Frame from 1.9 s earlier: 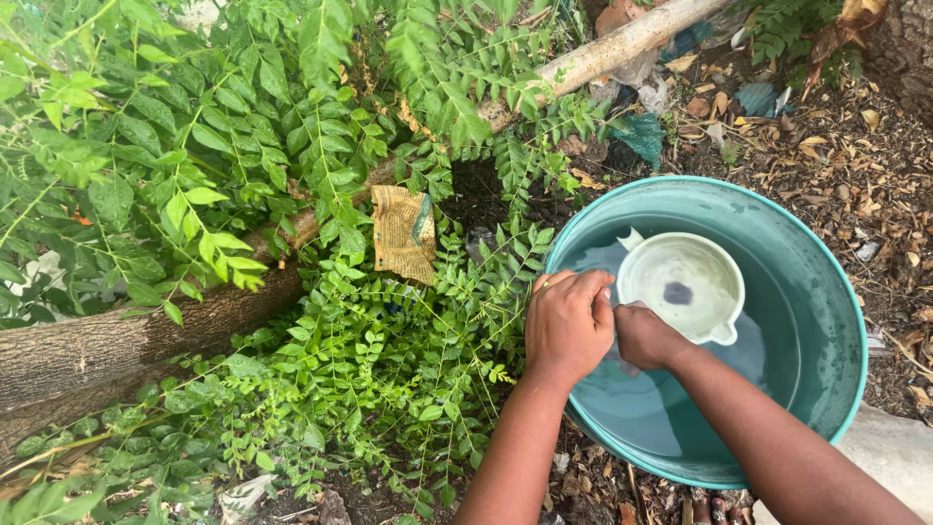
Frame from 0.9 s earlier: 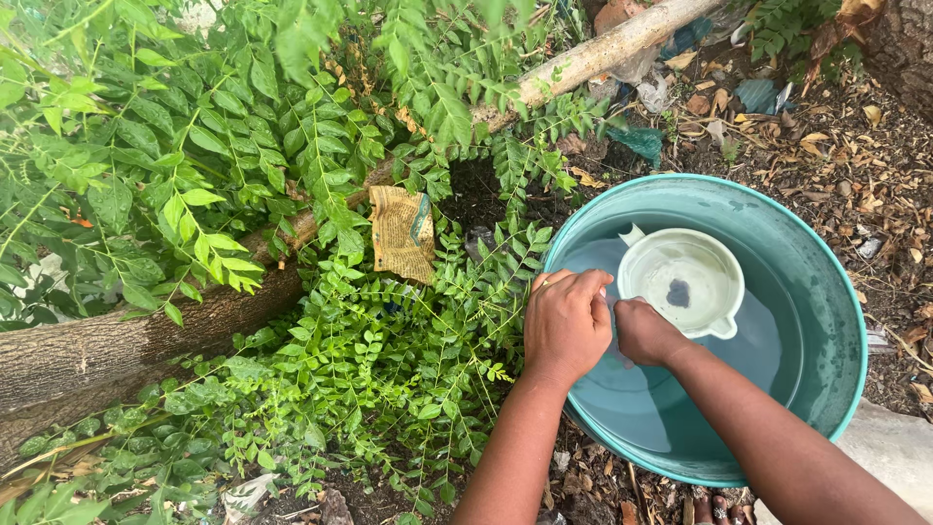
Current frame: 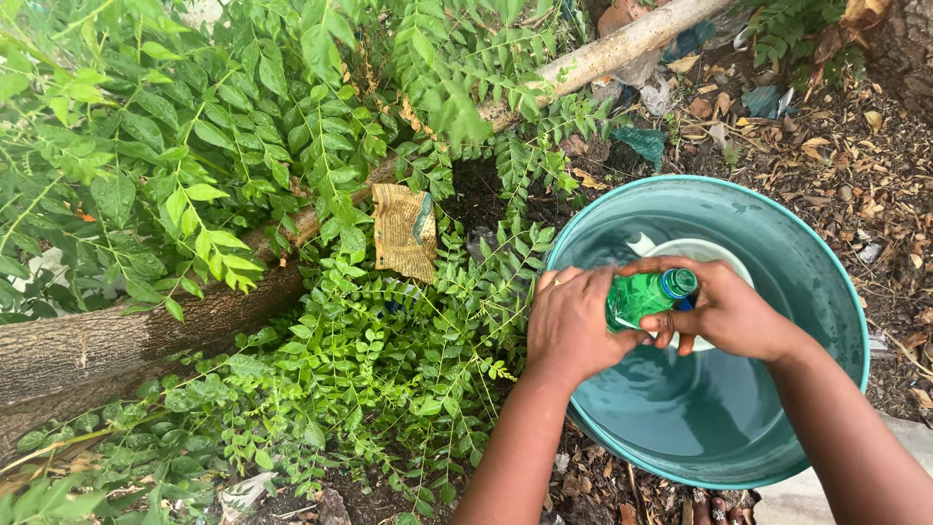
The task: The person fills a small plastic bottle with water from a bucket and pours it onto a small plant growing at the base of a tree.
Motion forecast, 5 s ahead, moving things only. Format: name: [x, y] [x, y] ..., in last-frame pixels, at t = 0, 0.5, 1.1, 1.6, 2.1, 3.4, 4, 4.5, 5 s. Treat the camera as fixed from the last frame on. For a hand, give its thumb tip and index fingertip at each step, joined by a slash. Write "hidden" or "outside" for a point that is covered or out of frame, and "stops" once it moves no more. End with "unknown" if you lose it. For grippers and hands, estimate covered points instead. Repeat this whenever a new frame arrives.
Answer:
green plastic Sprite bottle: [639, 298] [641, 306] [624, 298] [619, 293] [620, 304] [613, 326] hidden hidden hidden
left hand: [640, 337]/[611, 271] [633, 339]/[610, 304] [635, 328]/[612, 276] [661, 332]/[612, 248] [665, 359]/[614, 274] [630, 303]/[608, 260] stops
right hand: [642, 324]/[626, 276] [644, 338]/[625, 292] [637, 338]/[623, 266] [614, 340]/[621, 283] [609, 347]/[610, 262] [614, 358]/[623, 329] [633, 353]/[630, 354] [632, 351]/[631, 348] [640, 365]/[633, 343]

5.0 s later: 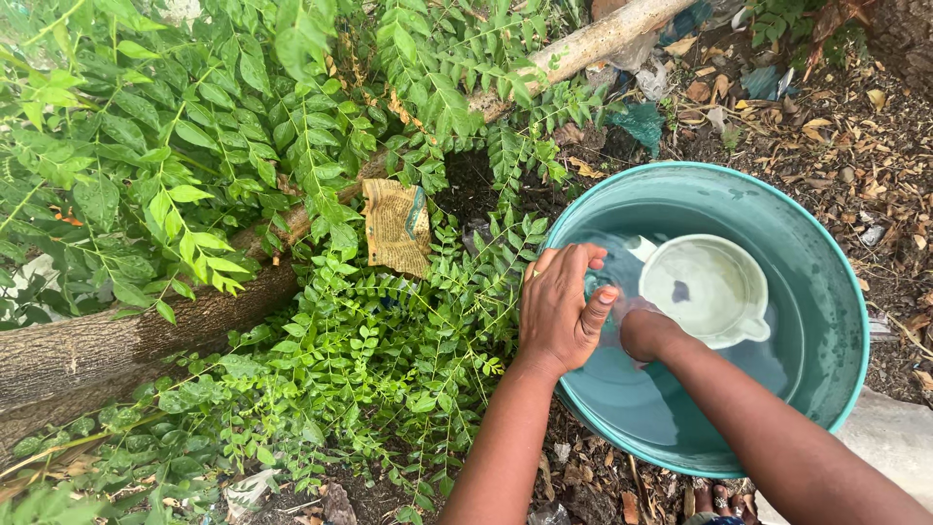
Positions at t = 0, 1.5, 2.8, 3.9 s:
green plastic Sprite bottle: hidden [529, 298] [396, 405] [419, 404]
blue bottle cap: hidden [578, 316] [412, 340] [425, 362]
left hand: [618, 292]/[599, 255] [553, 343]/[498, 276] [421, 448]/[378, 386] [429, 453]/[389, 391]
right hand: [638, 355]/[630, 333] [514, 346]/[539, 264] [441, 354]/[390, 321] [448, 380]/[401, 352]

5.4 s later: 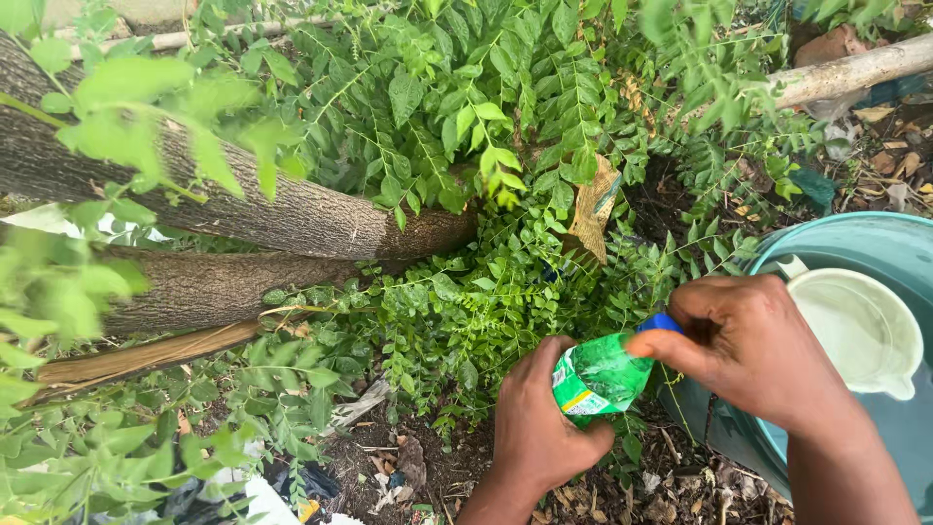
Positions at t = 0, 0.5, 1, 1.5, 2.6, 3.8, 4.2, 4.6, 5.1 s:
green plastic Sprite bottle: [601, 376] [593, 367] [596, 371] [582, 365] [591, 350] [594, 351] [594, 351] [594, 352] [605, 351]
blue bottle cap: [660, 324] [642, 316] [643, 317] [634, 317] [571, 248] [584, 255] [585, 253] [586, 253] [612, 239]
left hand: [599, 422]/[571, 350] [593, 417]/[563, 344] [593, 420]/[554, 343] [568, 411]/[537, 345] [569, 335]/[574, 321] [586, 346]/[589, 335] [585, 347]/[588, 333] [584, 347]/[588, 334] [595, 353]/[602, 329]
right hand: [655, 351]/[685, 330] [646, 330]/[649, 305] [654, 328]/[650, 307] [653, 335]/[623, 300] [605, 341]/[606, 332] [613, 339]/[591, 323] [612, 339]/[594, 325] [611, 341]/[594, 322] [624, 350]/[615, 311]

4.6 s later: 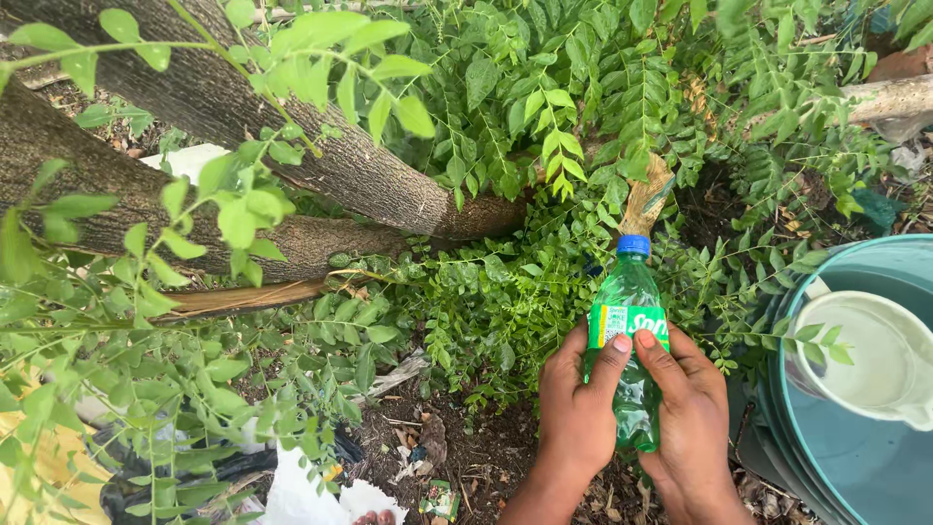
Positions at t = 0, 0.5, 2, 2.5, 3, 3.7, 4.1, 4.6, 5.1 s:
green plastic Sprite bottle: [630, 344] [644, 344] [640, 337] [645, 350] [589, 408] [597, 395] [599, 391] [607, 387] [614, 390]
blue bottle cap: [633, 245] [664, 233] [660, 230] [650, 243] [591, 308] [603, 303] [611, 298] [624, 295] [637, 299]
left hand: [623, 338]/[627, 326] [637, 343]/[644, 322] [629, 342]/[633, 311] [631, 351]/[633, 326] [576, 399]/[573, 395] [586, 392]/[594, 390] [588, 387]/[597, 380] [598, 385]/[607, 381] [599, 386]/[612, 379]
right hand: [648, 336]/[631, 316] [663, 345]/[657, 306] [654, 343]/[664, 303] [658, 345]/[650, 317] [602, 397]/[584, 384] [609, 391]/[596, 370] [610, 386]/[605, 362] [618, 387]/[619, 357] [626, 390]/[632, 360]

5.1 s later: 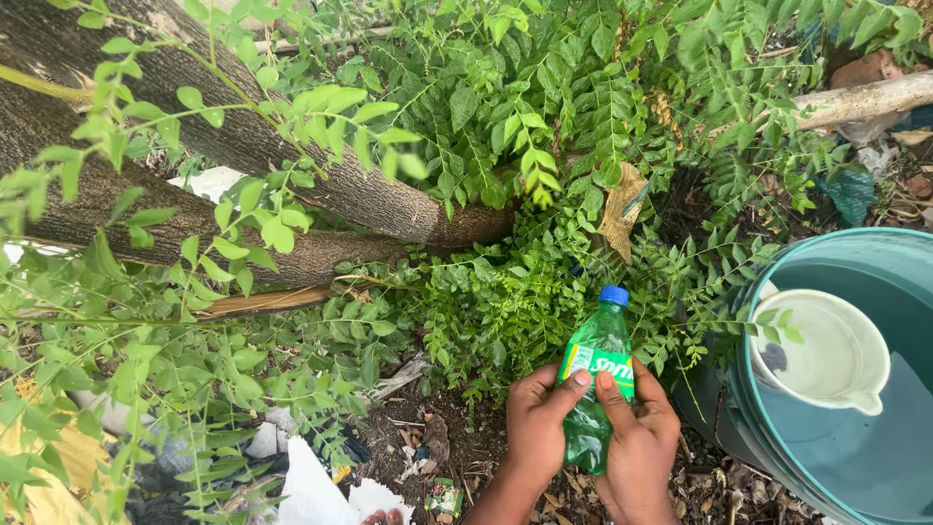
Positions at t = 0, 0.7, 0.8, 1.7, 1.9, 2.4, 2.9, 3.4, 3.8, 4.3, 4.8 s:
green plastic Sprite bottle: [596, 379] [595, 384] [596, 385] [604, 384] [603, 384] [607, 378] [586, 388] [587, 390] [611, 378] [523, 366] [535, 374]
blue bottle cap: [614, 296] [607, 300] [609, 300] [632, 297] [627, 294] [631, 302] [618, 312] [624, 313] [654, 293] [596, 295] [600, 309]
left hand: [581, 375]/[594, 369] [585, 376]/[590, 376] [584, 375]/[590, 377] [589, 381]/[599, 373] [588, 382]/[598, 371] [604, 405]/[589, 353] [570, 401]/[579, 381] [569, 403]/[575, 380] [582, 451]/[550, 349] [521, 405]/[479, 360] [528, 416]/[517, 365]
right hand: [607, 378]/[613, 352] [614, 359]/[592, 361] [614, 361]/[594, 362] [621, 368]/[619, 344] [617, 366]/[613, 344] [636, 352]/[606, 356] [611, 371]/[588, 362] [612, 369]/[589, 360] [648, 357]/[613, 346] [564, 366]/[548, 342] [553, 395]/[562, 333]

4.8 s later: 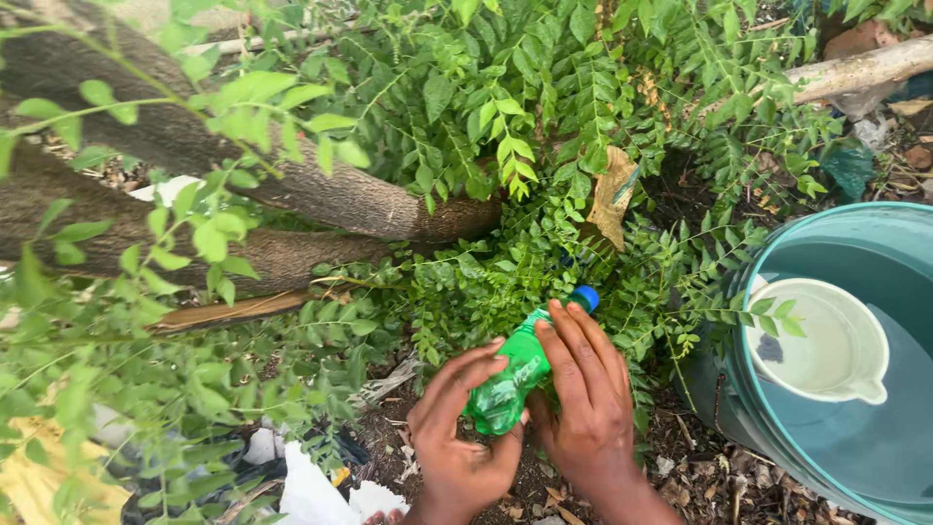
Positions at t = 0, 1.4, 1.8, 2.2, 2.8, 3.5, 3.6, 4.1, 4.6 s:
green plastic Sprite bottle: [519, 367] [538, 378] [529, 388] [521, 390] [542, 383] [555, 359] [550, 362] [558, 349] [573, 342]
blue bottle cap: [585, 298] [576, 285] [551, 296] [537, 300] [560, 281] [571, 251] [562, 248] [552, 235] [546, 238]
left hand: [513, 410]/[499, 359] [569, 441]/[505, 374] [567, 442]/[505, 393] [560, 443]/[499, 398] [592, 469]/[531, 413] [511, 340]/[530, 315] [534, 323]/[556, 306] [549, 303]/[560, 303] [554, 307]/[565, 297]
right hand: [540, 387]/[546, 323] [539, 385]/[536, 348] [526, 387]/[525, 359] [512, 389]/[516, 362] [541, 384]/[543, 362] [559, 367]/[549, 344] [554, 366]/[538, 345] [557, 348]/[552, 323] [564, 340]/[566, 314]

